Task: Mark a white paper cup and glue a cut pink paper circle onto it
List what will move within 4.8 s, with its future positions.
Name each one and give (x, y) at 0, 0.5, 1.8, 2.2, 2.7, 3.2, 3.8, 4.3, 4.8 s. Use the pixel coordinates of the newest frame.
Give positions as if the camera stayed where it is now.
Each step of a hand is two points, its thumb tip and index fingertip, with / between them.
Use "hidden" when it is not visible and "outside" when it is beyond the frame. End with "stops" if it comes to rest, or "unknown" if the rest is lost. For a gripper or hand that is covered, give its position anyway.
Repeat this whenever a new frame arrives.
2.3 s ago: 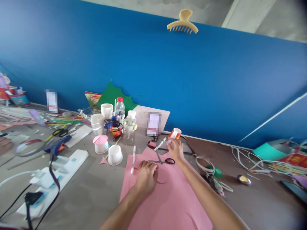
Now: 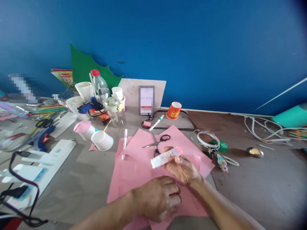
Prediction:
pink and white glue stick: (166, 157) (165, 160) (186, 154) (182, 157) (181, 156) (188, 158) (185, 160) (183, 161) (191, 158)
black-handled scissors: (158, 144) (166, 136) stops
left hand: (179, 213)/(173, 206) (179, 211)/(173, 205) (178, 204)/(180, 179) stops
right hand: (176, 156)/(168, 150) (176, 155)/(166, 150) (189, 155)/(184, 153) (184, 156)/(180, 155) (182, 157)/(179, 154) (189, 160)/(185, 156) (182, 162)/(180, 158) (181, 164)/(178, 160) (189, 161)/(187, 156)

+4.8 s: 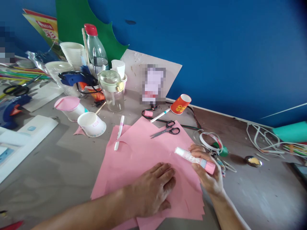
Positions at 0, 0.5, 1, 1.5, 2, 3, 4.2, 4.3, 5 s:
pink and white glue stick: (195, 160) (190, 160) (181, 158) (179, 160) (183, 165) (189, 165) (200, 153) (200, 153) (196, 148)
pink paper circle: (170, 162) (169, 163) (169, 164) (168, 163) (168, 165) (167, 165) (170, 169) (171, 170) (169, 179)
left hand: (173, 206)/(176, 179) (173, 206)/(176, 179) (173, 206)/(177, 179) (173, 206)/(177, 179) (173, 206)/(176, 178) (173, 207)/(176, 179) (173, 207)/(175, 179) (173, 208)/(175, 180) (161, 173)/(164, 171)
right hand: (192, 163)/(190, 157) (185, 163)/(184, 158) (179, 162)/(178, 156) (178, 163)/(176, 159) (179, 166)/(176, 162) (186, 169)/(185, 163) (207, 158)/(197, 142) (206, 157)/(197, 140) (200, 152)/(194, 138)

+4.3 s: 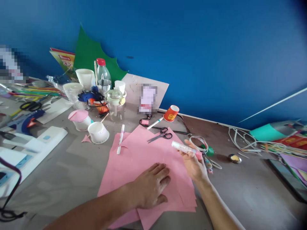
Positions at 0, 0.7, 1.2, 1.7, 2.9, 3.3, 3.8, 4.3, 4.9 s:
pink and white glue stick: (187, 150) (181, 144) (170, 135) (173, 131) (158, 110) stops
pink paper circle: (165, 162) (162, 167) (162, 167) (162, 167) (162, 167) (165, 172) (162, 173) (164, 161) (173, 154)
left hand: (170, 201)/(171, 178) (159, 172)/(161, 170) (164, 184)/(163, 178) (163, 180)/(162, 178) (159, 175)/(158, 163) (156, 174)/(155, 163) (155, 173)/(154, 161) (150, 149)/(150, 149) (153, 149)/(145, 154)
right hand: (192, 153)/(185, 141) (186, 148)/(181, 139) (170, 141)/(172, 131) (170, 133)/(170, 129) (169, 145)/(168, 143) (169, 168)/(167, 166) (167, 167)/(167, 168) (160, 153)/(161, 145) (163, 148)/(162, 147)

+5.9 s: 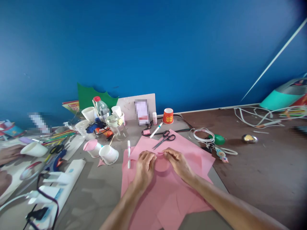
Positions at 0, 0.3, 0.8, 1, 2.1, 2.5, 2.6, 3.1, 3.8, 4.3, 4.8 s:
left hand: (155, 156)/(157, 161) (154, 156)/(156, 162) (155, 157)/(158, 156) (157, 158)/(160, 161) (156, 158)/(160, 160) (154, 157)/(157, 162) (155, 158)/(158, 161) (155, 158)/(159, 161) (157, 160)/(156, 151) (159, 158)/(160, 153) (155, 154)/(153, 149)
right hand: (162, 152)/(159, 156) (162, 155)/(157, 158) (161, 157)/(157, 160) (162, 158)/(158, 161) (163, 159)/(162, 164) (165, 159)/(163, 163) (165, 158)/(163, 163) (165, 159)/(163, 163) (169, 153)/(167, 155) (175, 158)/(169, 155) (168, 149)/(165, 147)

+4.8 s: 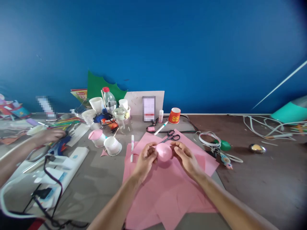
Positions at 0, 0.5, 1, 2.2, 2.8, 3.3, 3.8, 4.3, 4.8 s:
pink paper circle: (164, 152) (165, 150) (164, 152) (168, 152) (170, 150) (166, 151) (163, 148) (167, 153) (169, 158)
left hand: (160, 151)/(157, 145) (164, 155)/(161, 147) (166, 156)/(165, 158) (166, 157)/(161, 161) (164, 155)/(162, 159) (162, 153)/(159, 158) (160, 151)/(157, 155) (163, 154)/(159, 159) (164, 158)/(160, 165)
right hand: (174, 147)/(170, 145) (171, 150)/(171, 144) (170, 151)/(170, 144) (172, 149)/(173, 143) (174, 146)/(173, 143) (174, 147)/(170, 144) (175, 148)/(167, 151) (168, 164)/(170, 143) (166, 164)/(163, 153)

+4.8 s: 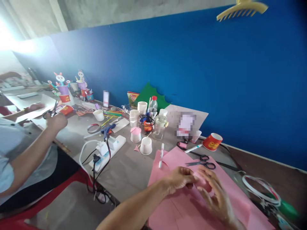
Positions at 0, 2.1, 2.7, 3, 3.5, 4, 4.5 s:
pink and white glue stick: (197, 136) (204, 133) (207, 157) (206, 160) (217, 168) (204, 171) (199, 173)
short white paper cup: (146, 146) (163, 143) (185, 161) stops
left hand: (203, 177)/(193, 182) (167, 146)/(161, 139) (190, 166)/(184, 156) (190, 166)/(184, 155) (189, 165)/(183, 155) (192, 166)/(186, 156) (191, 169)/(186, 157)
right hand: (198, 184)/(197, 172) (198, 131)/(198, 134) (209, 153)/(208, 151) (217, 161)/(205, 152) (207, 167)/(205, 157) (196, 169)/(195, 161) (192, 171)/(190, 160)

